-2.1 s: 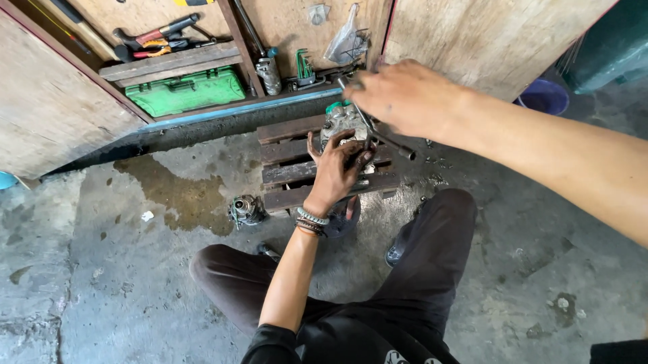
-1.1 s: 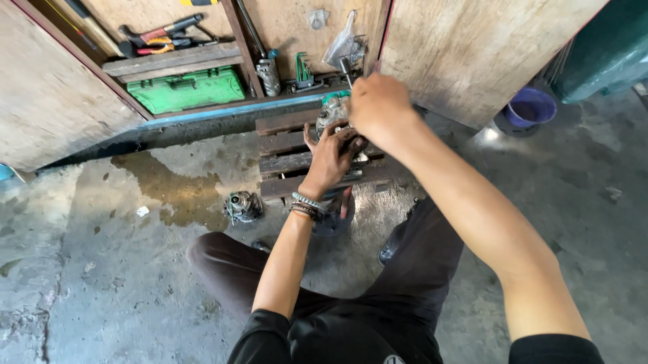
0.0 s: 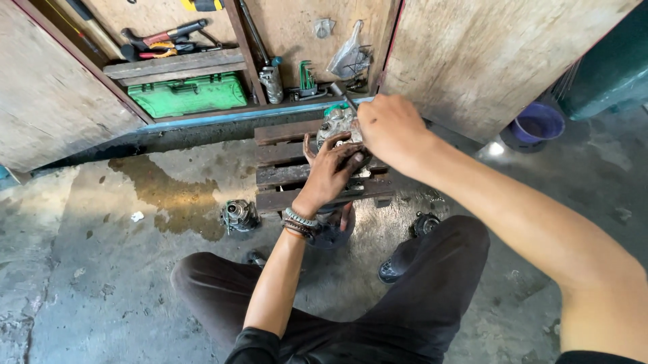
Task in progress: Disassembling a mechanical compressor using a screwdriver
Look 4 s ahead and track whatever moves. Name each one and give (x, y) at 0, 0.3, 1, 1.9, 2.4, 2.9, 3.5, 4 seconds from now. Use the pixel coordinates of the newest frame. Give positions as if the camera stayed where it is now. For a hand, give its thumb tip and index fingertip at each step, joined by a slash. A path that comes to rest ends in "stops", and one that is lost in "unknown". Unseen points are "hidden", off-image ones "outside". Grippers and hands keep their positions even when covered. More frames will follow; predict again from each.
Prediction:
Y-shaped socket wrench: (354, 109) (365, 119) (363, 124) (364, 117) (355, 103) (357, 122) (358, 124) (363, 111)
right hand: (379, 118)/(379, 129) (368, 115)/(390, 125) (374, 122)/(380, 121) (383, 102)/(389, 110) (364, 123)/(374, 125) (376, 121)/(363, 120) (367, 119)/(372, 118) (364, 122)/(375, 119)

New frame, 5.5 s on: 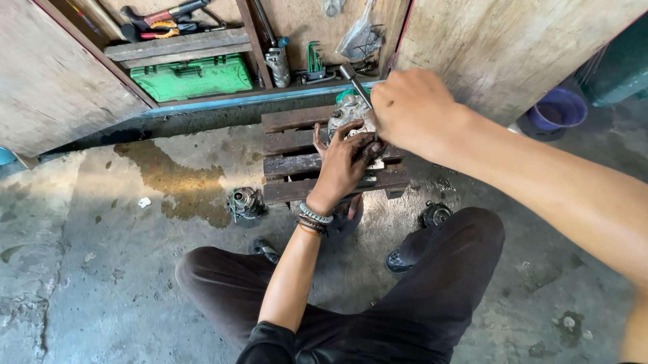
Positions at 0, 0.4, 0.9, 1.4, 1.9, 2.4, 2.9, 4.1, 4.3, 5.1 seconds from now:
Y-shaped socket wrench: (368, 101) (387, 132) (369, 94) (393, 139) (375, 124) (373, 87) (382, 139) (397, 135) (393, 133) (374, 102)
right hand: (386, 118)/(391, 111) (398, 104)/(378, 108) (381, 124)/(396, 131) (397, 106)/(373, 106) (400, 95)/(403, 97) (374, 124)/(381, 123) (400, 104)/(402, 110) (397, 97)/(398, 105) (389, 108)/(384, 105) (378, 121)/(396, 120)

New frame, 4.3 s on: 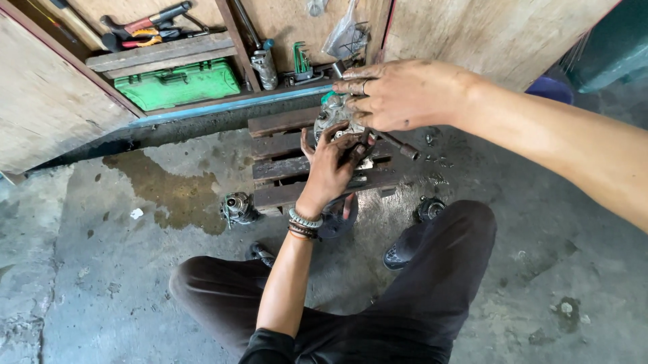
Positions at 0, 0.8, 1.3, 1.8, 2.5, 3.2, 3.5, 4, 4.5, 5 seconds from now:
Y-shaped socket wrench: (379, 131) (358, 102) (379, 134) (360, 123) (371, 114) (383, 110) (377, 106) (372, 73) (375, 102) (378, 96)
left hand: (361, 152)/(363, 147) (366, 149)/(364, 148) (355, 160)/(362, 147) (348, 164)/(358, 144) (364, 159)/(363, 129) (336, 146)/(338, 132) (336, 145)/(338, 128) (377, 124)/(377, 116) (378, 129)/(380, 117) (373, 133)/(382, 115)
right hand: (371, 106)/(367, 104) (362, 121)/(381, 118) (372, 112)/(355, 111) (389, 102)/(397, 114) (384, 106)/(370, 91) (404, 97)/(381, 92) (384, 93)/(390, 91) (384, 108)/(396, 105) (406, 79)/(408, 88) (407, 76)/(404, 81)

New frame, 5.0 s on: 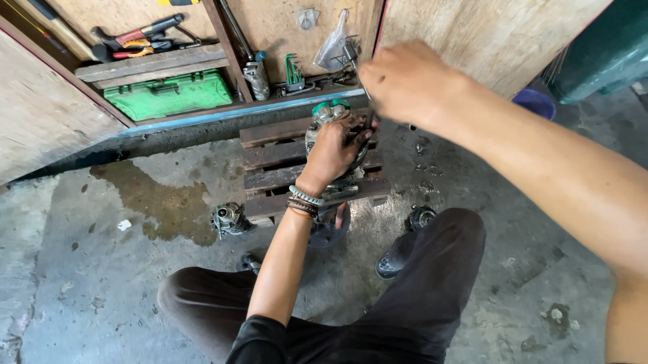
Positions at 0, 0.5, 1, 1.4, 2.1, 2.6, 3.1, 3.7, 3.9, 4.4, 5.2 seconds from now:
Y-shaped socket wrench: (369, 103) (363, 101) (374, 114) (364, 103) (368, 114) (360, 98) (478, 127) (418, 151) (401, 133) (414, 115) (377, 115)
left hand: (364, 140)/(372, 121) (365, 141)/(371, 124) (356, 150)/(363, 126) (364, 143)/(371, 130) (360, 140)/(364, 131) (357, 141)/(359, 134) (361, 127)/(369, 119) (362, 122)/(364, 125) (368, 128)/(361, 126) (366, 122)/(368, 124) (367, 135)/(355, 131)
right hand: (396, 84)/(394, 89) (380, 111)/(393, 99) (381, 84)/(347, 70) (373, 111)/(389, 104) (393, 89)/(369, 96) (376, 96)/(370, 89) (461, 137)/(462, 127) (414, 149)/(413, 155) (392, 137)/(391, 132) (408, 118)/(408, 115) (364, 122)/(368, 126)

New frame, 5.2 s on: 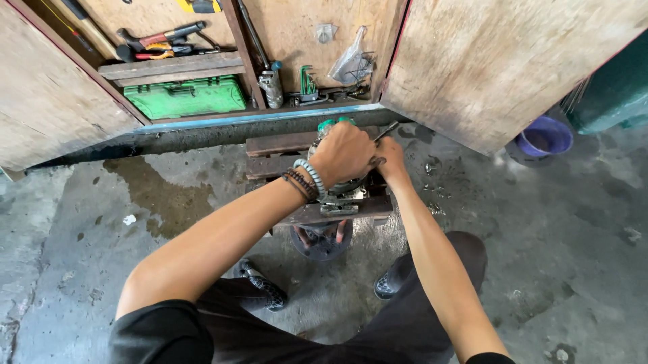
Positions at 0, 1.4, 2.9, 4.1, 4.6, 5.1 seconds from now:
Y-shaped socket wrench: (381, 140) (384, 161) (377, 177) hidden hidden hidden
left hand: (366, 164)/(354, 159) (364, 154)/(358, 162) (361, 159)/(361, 158) (351, 175)/(343, 148) stops
right hand: (367, 146)/(371, 150) (377, 162)/(378, 161) (366, 178)/(369, 177) (369, 158)/(371, 163) (363, 169)/(380, 167) (372, 157)/(374, 157)

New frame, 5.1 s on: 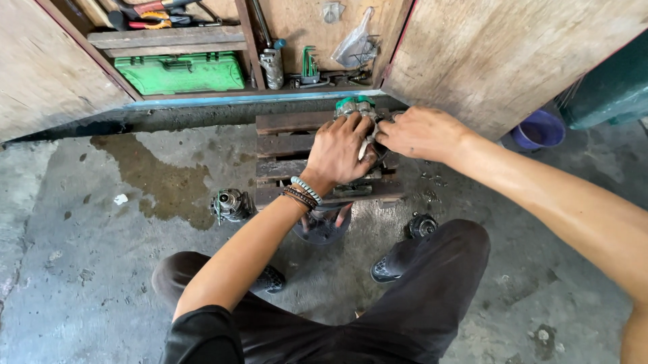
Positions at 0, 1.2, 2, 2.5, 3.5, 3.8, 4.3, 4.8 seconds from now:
long dark bolt: (376, 129) (381, 125) (406, 119) (403, 173) (392, 196) (388, 189) (380, 178) (376, 182)
left hand: (371, 151)/(367, 125) (371, 149)/(366, 127) (372, 142)/(368, 124) (400, 193)/(403, 168) (389, 205)/(392, 187) (385, 200)/(390, 181) (376, 180)/(376, 173) (378, 186)/(378, 193)
right hand: (393, 134)/(394, 134) (384, 128)/(406, 147) (429, 117)/(419, 108) (426, 183)/(427, 168) (408, 215)/(410, 177) (405, 196)/(411, 196) (428, 178)/(420, 177) (392, 199)/(392, 185)

